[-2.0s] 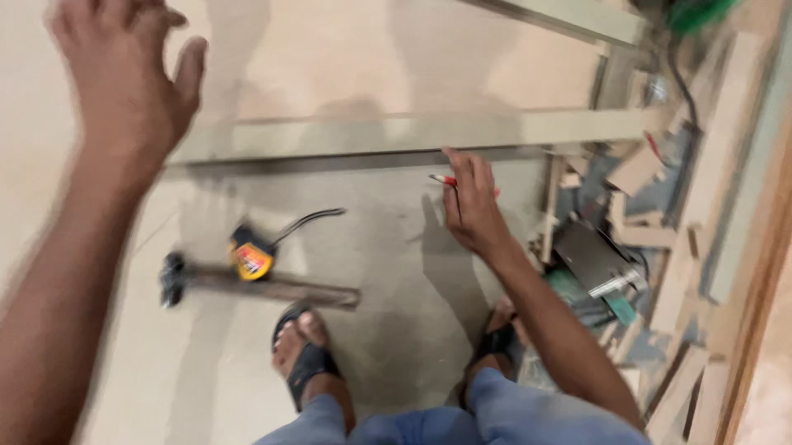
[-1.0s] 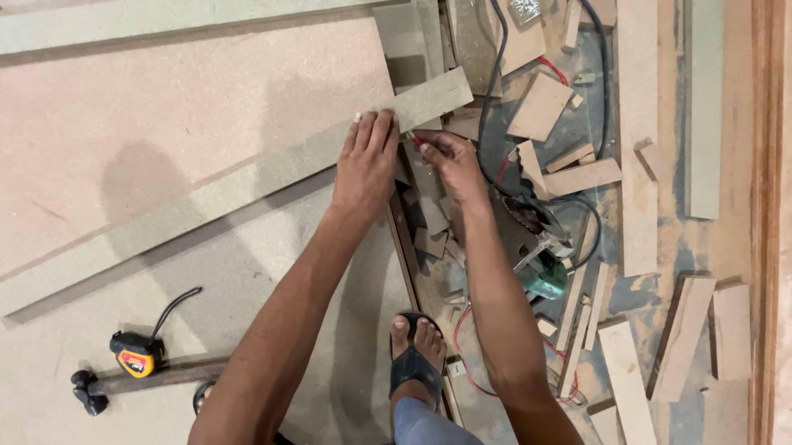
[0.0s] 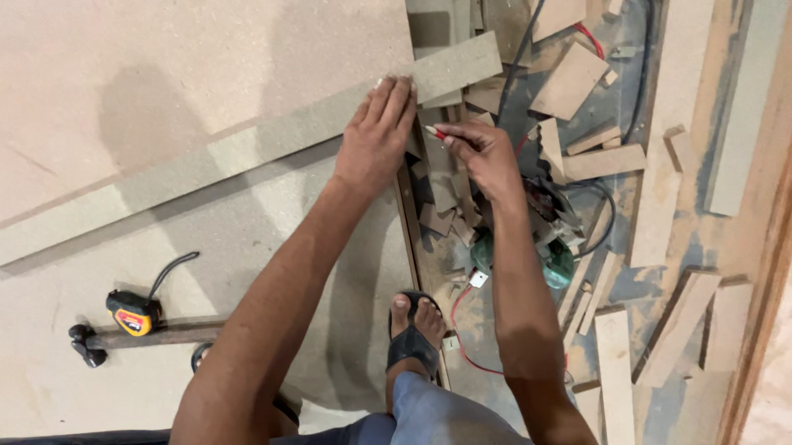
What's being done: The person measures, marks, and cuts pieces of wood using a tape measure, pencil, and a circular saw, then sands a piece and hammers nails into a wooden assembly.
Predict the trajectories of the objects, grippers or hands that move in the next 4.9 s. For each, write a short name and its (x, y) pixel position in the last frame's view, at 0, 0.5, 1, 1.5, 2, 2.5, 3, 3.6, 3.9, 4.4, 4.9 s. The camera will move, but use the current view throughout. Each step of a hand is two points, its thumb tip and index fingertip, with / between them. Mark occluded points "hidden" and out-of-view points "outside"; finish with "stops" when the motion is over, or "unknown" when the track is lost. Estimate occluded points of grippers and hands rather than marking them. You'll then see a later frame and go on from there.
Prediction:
long pale green wood strip: (241, 151) (231, 156) (241, 143) (250, 112) (265, 95) (253, 92) (252, 89) (230, 89) stops
red pencil: (445, 136) (340, 261) (349, 256) stops
green circular saw: (535, 235) (535, 235) (526, 228) (542, 235) (659, 234) (559, 185) (556, 182) (550, 169) (550, 167) stops
left hand: (399, 128)/(409, 85) (383, 121)/(393, 79) (413, 85)/(417, 62) (433, 121)/(421, 65) (436, 133)/(426, 79) (442, 132)/(430, 77) (441, 127)/(431, 75) (440, 135)/(434, 79) stops
right hand: (448, 140)/(438, 127) (335, 273)/(332, 260) (604, 239)/(593, 243) (569, 248)/(565, 241) (707, 283)/(695, 260) (560, 212)/(565, 210) (557, 209)/(563, 203) (562, 205)/(566, 199) (562, 204)/(566, 196) (563, 202)/(566, 201) (561, 198)/(563, 200)

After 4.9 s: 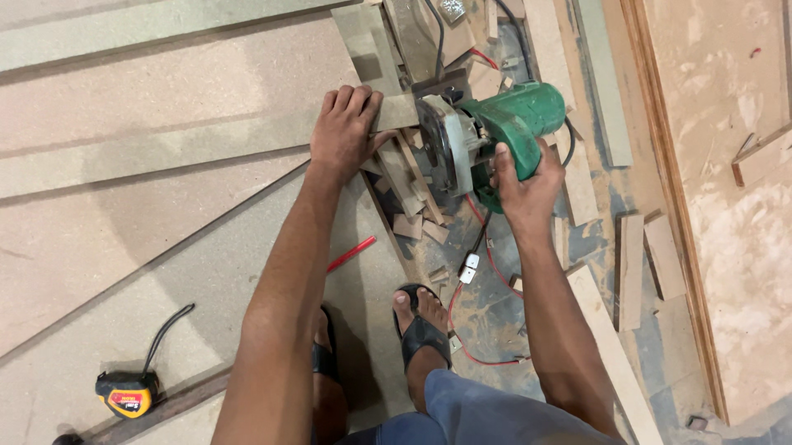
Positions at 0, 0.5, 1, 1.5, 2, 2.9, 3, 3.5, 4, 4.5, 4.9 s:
long pale green wood strip: (210, 140) (210, 144) (211, 143) (212, 142) (209, 143) (203, 143) (203, 144) (198, 144) (190, 149) (175, 147) (153, 150)
green circular saw: (488, 136) (486, 133) (485, 129) (484, 126) (482, 123) (480, 112) (479, 110) (474, 101) (478, 153) (479, 197) (494, 193)
left hand: (393, 138)/(377, 94) (394, 138)/(377, 92) (395, 138)/(377, 93) (395, 138)/(377, 94) (395, 139)/(377, 93) (395, 137)/(377, 93) (395, 137)/(376, 93) (395, 139)/(375, 94) (393, 139)/(375, 97) (180, 104)/(146, 74) (182, 164)/(154, 114)
right hand: (501, 144)/(503, 149) (499, 140)/(501, 140) (497, 137)/(499, 137) (497, 133)/(499, 134) (495, 127)/(497, 128) (491, 118)/(495, 120) (491, 116)/(495, 117) (489, 105)/(493, 108) (509, 143)/(506, 144) (532, 194)/(508, 193) (550, 188)/(549, 193)

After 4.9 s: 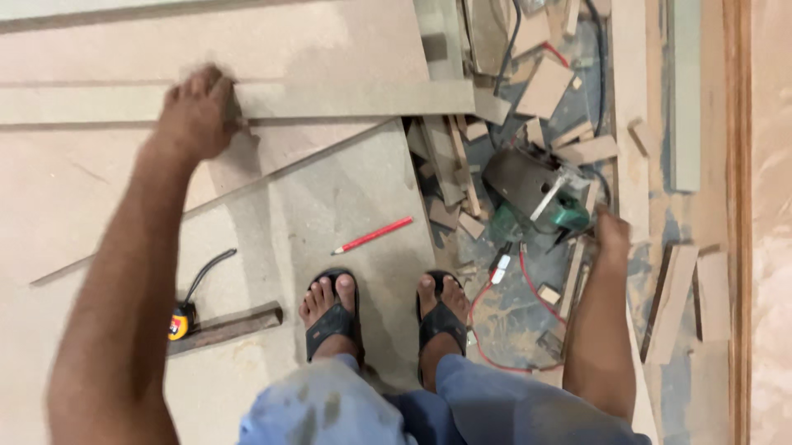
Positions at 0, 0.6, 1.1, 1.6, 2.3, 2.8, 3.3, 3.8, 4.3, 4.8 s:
long pale green wood strip: (223, 100) (210, 168) (214, 173) (209, 178) (222, 175) (213, 184) (212, 184) (218, 180) (215, 181) (210, 179)
left hand: (245, 117)/(228, 67) (259, 175)/(227, 140) (240, 190)/(211, 157) (232, 196)/(199, 161) (58, 277)/(15, 267) (58, 289)/(34, 280) unknown
right hand: (601, 199)/(598, 205) (403, 125)/(415, 45) (427, 111)/(430, 73) (427, 109)/(423, 81) (435, 107)/(432, 85) (440, 106)/(438, 82) (428, 109)/(423, 79) (426, 108)/(423, 84) (429, 107)/(425, 83) (391, 124)/(401, 86)

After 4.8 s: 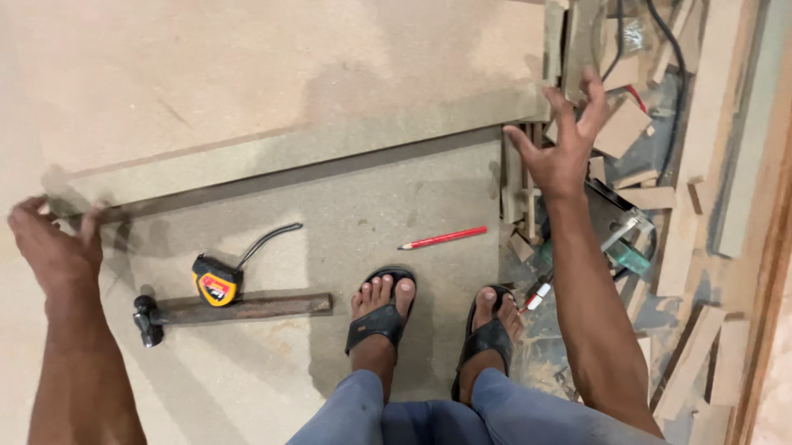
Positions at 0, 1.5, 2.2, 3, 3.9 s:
red pencil: (443, 237) (443, 237) (443, 237) (443, 237) outside
left hand: (93, 214)/(40, 204) (76, 187)/(49, 190) (85, 170)/(67, 184) (76, 186)/(60, 195) outside
right hand: (503, 129)/(532, 93) (385, 153)/(369, 126) (541, 102)/(546, 88) (498, 148)/(519, 120) outside

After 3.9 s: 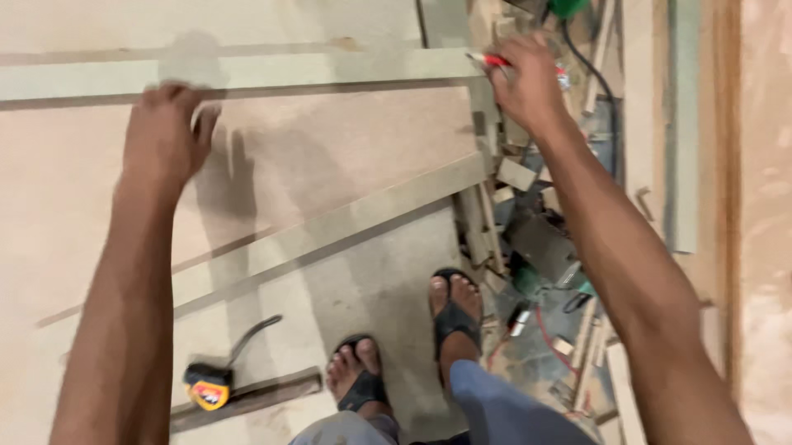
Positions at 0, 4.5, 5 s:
long pale green wood strip: (217, 73) (224, 85) (231, 88)
red pencil: (510, 64) (492, 46) (494, 46)
right hand: (492, 69)/(488, 55) (468, 63)/(466, 52) (471, 61)/(468, 50)

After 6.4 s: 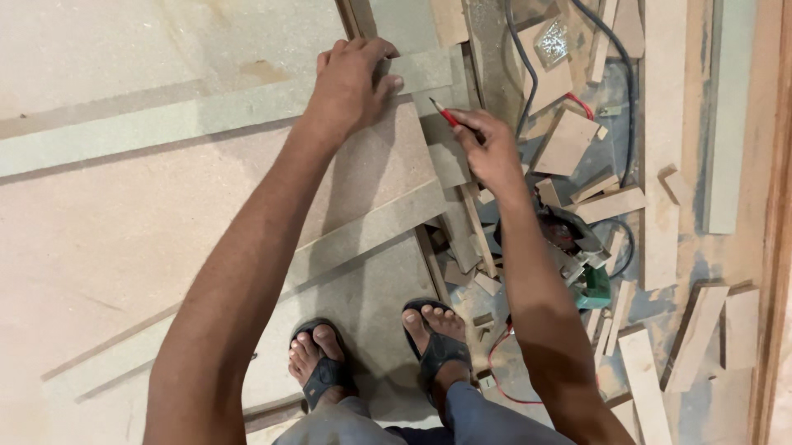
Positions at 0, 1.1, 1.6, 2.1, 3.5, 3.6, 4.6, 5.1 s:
long pale green wood strip: (186, 119) (173, 120) (189, 116) (166, 125) (194, 131) (201, 129) (232, 135) (231, 136)
red pencil: (453, 121) (443, 112) (447, 118) (440, 110) (301, 186) (293, 191) stops
green circular saw: (563, 253) (563, 253) (563, 253) (563, 253) (563, 253) (551, 258) (579, 164) (551, 144)
left hand: (395, 82)/(393, 55) (398, 87)/(382, 35) (395, 85)/(382, 32) (398, 90)/(383, 34) (395, 93)/(385, 77) (398, 85)/(387, 74) (440, 108)/(429, 56) (439, 103)/(430, 52)
right hand: (458, 128)/(449, 112) (432, 97)/(422, 90) (442, 114)/(431, 100) (430, 94)/(424, 89) (626, 257)/(631, 255) (611, 259)/(610, 257) (601, 166)/(594, 165) (578, 155)/(568, 161)

